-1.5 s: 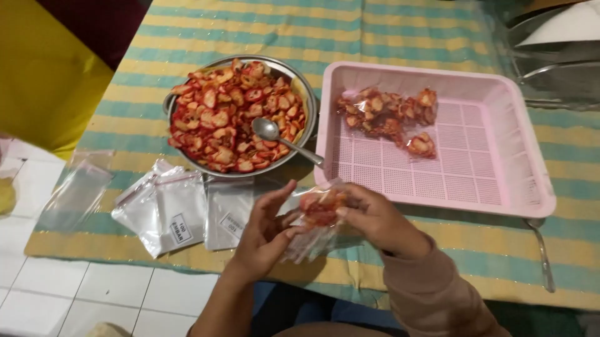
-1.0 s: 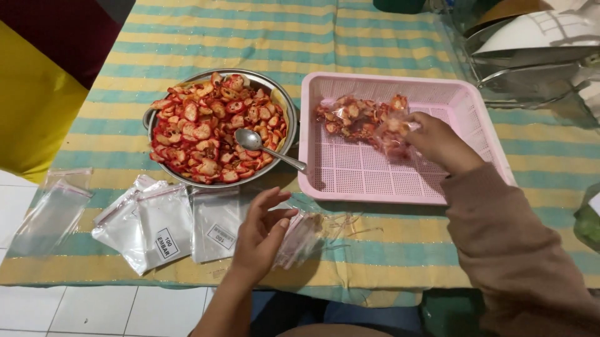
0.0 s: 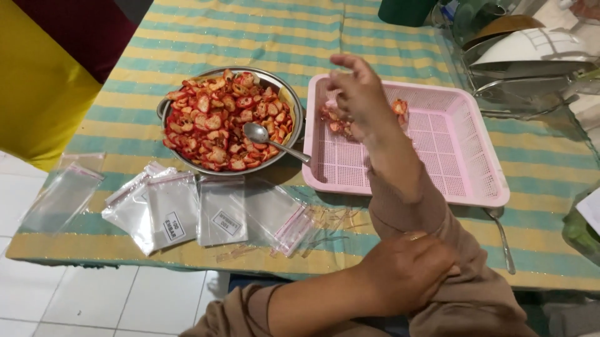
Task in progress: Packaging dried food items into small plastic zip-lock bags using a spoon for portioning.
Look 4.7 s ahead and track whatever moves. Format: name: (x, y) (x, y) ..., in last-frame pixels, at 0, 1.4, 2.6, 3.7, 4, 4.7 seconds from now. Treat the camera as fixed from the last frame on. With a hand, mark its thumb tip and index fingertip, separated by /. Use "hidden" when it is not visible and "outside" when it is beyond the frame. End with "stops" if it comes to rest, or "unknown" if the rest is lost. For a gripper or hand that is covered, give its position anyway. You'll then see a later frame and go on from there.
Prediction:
small clear plastic bag with pink seal strip: hidden hidden hidden (282, 211) (276, 199) (264, 190)
left hand: (451, 263)/(447, 265) (466, 279)/(473, 255) (275, 214)/(270, 202) (269, 210)/(236, 185) (270, 204)/(273, 199) (250, 192)/(248, 198)
right hand: (334, 73)/(332, 61) (311, 99)/(310, 77) (329, 219)/(329, 222) (298, 202)/(295, 198) (301, 202)/(299, 199) (306, 213)/(299, 196)

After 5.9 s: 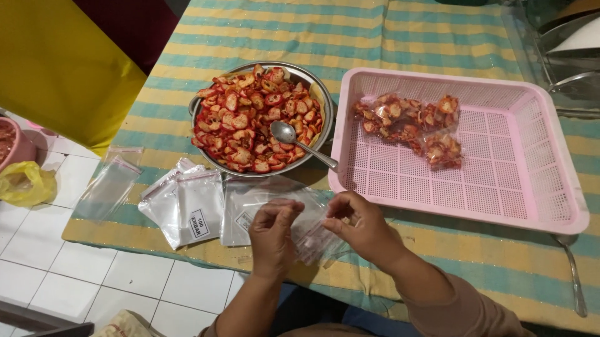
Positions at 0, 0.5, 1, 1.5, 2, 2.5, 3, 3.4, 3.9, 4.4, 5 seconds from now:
small clear plastic bag with pink seal strip: (289, 203) (311, 206) (303, 204) (295, 201) (303, 204) (307, 204) (316, 206) (329, 204) (325, 217) (319, 215) (272, 204)
left hand: (291, 210)/(288, 213) (297, 202)/(296, 199) (284, 192)/(274, 178) (249, 201)/(288, 171) (275, 194)/(277, 196) (280, 195)/(283, 197) (311, 199)/(311, 194) (299, 197)/(280, 176) (296, 206)/(295, 173) (307, 194)/(301, 182) (249, 192)/(246, 182)
right hand: (324, 223)/(329, 212) (334, 208)/(335, 200) (341, 210)/(330, 192) (339, 211)/(325, 207) (339, 214)/(320, 209) (337, 214)/(321, 196) (345, 236)/(316, 197) (327, 240)/(316, 187) (319, 230)/(303, 210) (326, 234)/(302, 206) (333, 186)/(329, 169)

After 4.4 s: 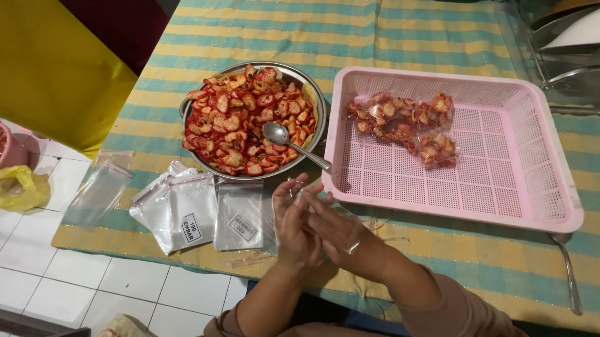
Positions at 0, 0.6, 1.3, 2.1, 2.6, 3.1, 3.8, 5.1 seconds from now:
small clear plastic bag with pink seal strip: (314, 217) (266, 206) (259, 201) (261, 201) (260, 199) (260, 200) (258, 205) (237, 186)
metal spoon: (293, 146) (285, 147) (281, 136) (276, 141) (281, 144) (284, 148) (305, 144) (312, 134)
left hand: (301, 196)/(295, 184) (243, 194)/(240, 184) (248, 201)/(242, 188) (252, 200)/(246, 187) (253, 200)/(245, 187) (252, 201)/(245, 188) (250, 202)/(243, 188) (208, 172)/(204, 162)
right hand: (321, 237)/(296, 209) (327, 188)/(324, 171) (303, 147)/(308, 150) (293, 144)/(289, 145) (299, 145)/(293, 143) (309, 148)/(304, 148) (332, 148)/(326, 146) (343, 125)/(336, 133)

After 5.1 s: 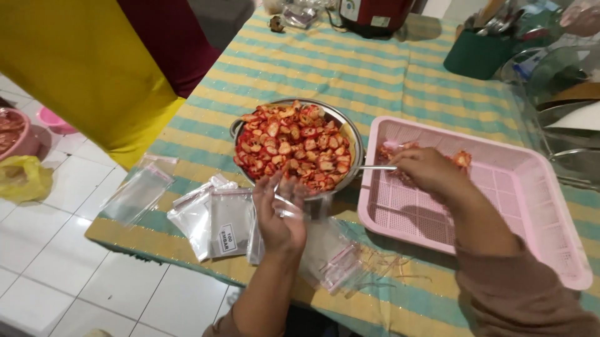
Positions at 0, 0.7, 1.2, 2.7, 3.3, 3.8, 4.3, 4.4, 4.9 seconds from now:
small clear plastic bag with pink seal strip: (295, 203) (293, 172) (307, 169) (256, 172) (259, 174) (261, 174) (266, 170) (269, 170) (295, 168)
metal spoon: (362, 168) (363, 172) (351, 169) (337, 160) (334, 170) (337, 167) (358, 163) (361, 164) (334, 168)
left hand: (274, 187)/(268, 177) (259, 170)/(258, 169) (275, 170)/(272, 169) (226, 175)/(235, 169) (228, 176)/(234, 169) (230, 175)/(236, 168) (237, 173)/(235, 170) (239, 173)/(237, 169) (263, 169)/(262, 159)
right hand: (395, 164)/(386, 170) (397, 171)/(386, 171) (384, 167)/(375, 170) (354, 169)/(349, 167) (350, 178)/(345, 175) (365, 167)/(358, 167) (398, 167)/(387, 163) (401, 163)/(390, 159) (367, 170)/(356, 168)

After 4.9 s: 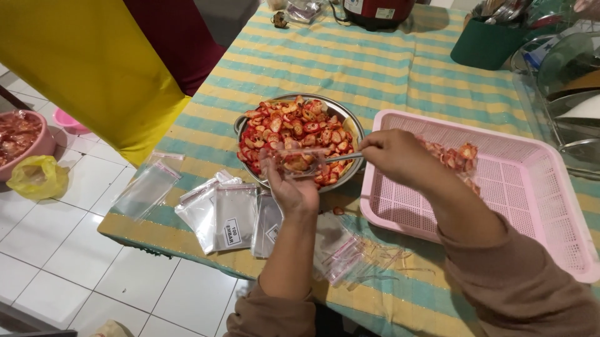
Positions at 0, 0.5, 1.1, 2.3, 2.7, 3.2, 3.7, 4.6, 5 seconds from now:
small clear plastic bag with pink seal strip: (298, 162) (299, 154) (290, 163) (293, 172) (296, 172) (298, 173) (307, 174) (335, 171) (340, 170)
metal spoon: (333, 159) (331, 145) (353, 159) (341, 159) stops
left hand: (266, 163)/(265, 153) (271, 159)/(264, 151) (268, 163)/(250, 158) (268, 171)/(251, 165) (272, 170)/(255, 165) (263, 177)/(260, 165) (279, 179)/(274, 165) (330, 189)/(315, 166) (327, 187)/(326, 184)
right hand: (368, 162)/(358, 161) (375, 155)/(368, 146) (377, 169)/(370, 170) (334, 216)/(331, 211) (326, 218)/(323, 213) (344, 181)/(342, 178) (326, 172)/(335, 177) (356, 155)/(354, 147) (354, 152)/(353, 145)

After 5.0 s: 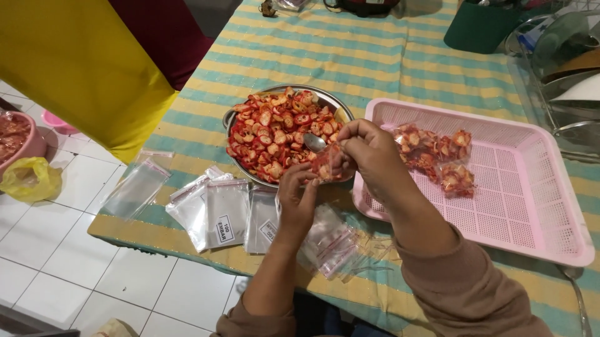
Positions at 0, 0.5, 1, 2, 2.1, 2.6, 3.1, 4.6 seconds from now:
small clear plastic bag with pink seal strip: (329, 163) (331, 172) (337, 183) (346, 197) (346, 197) (341, 200) (344, 201) (333, 213)
left hand: (317, 180)/(315, 177) (315, 184)/(315, 182) (318, 180)/(317, 179) (339, 192)/(334, 178) (342, 196)/(342, 187) (350, 210)/(336, 193) (341, 197)/(336, 193) (345, 226)/(338, 202)
right hand: (342, 144)/(340, 136) (375, 142)/(377, 118) (355, 186)/(353, 175) (363, 185)/(359, 183) (363, 185)/(359, 183) (360, 188)/(358, 185) (364, 188)/(361, 189) (352, 174)/(352, 165)

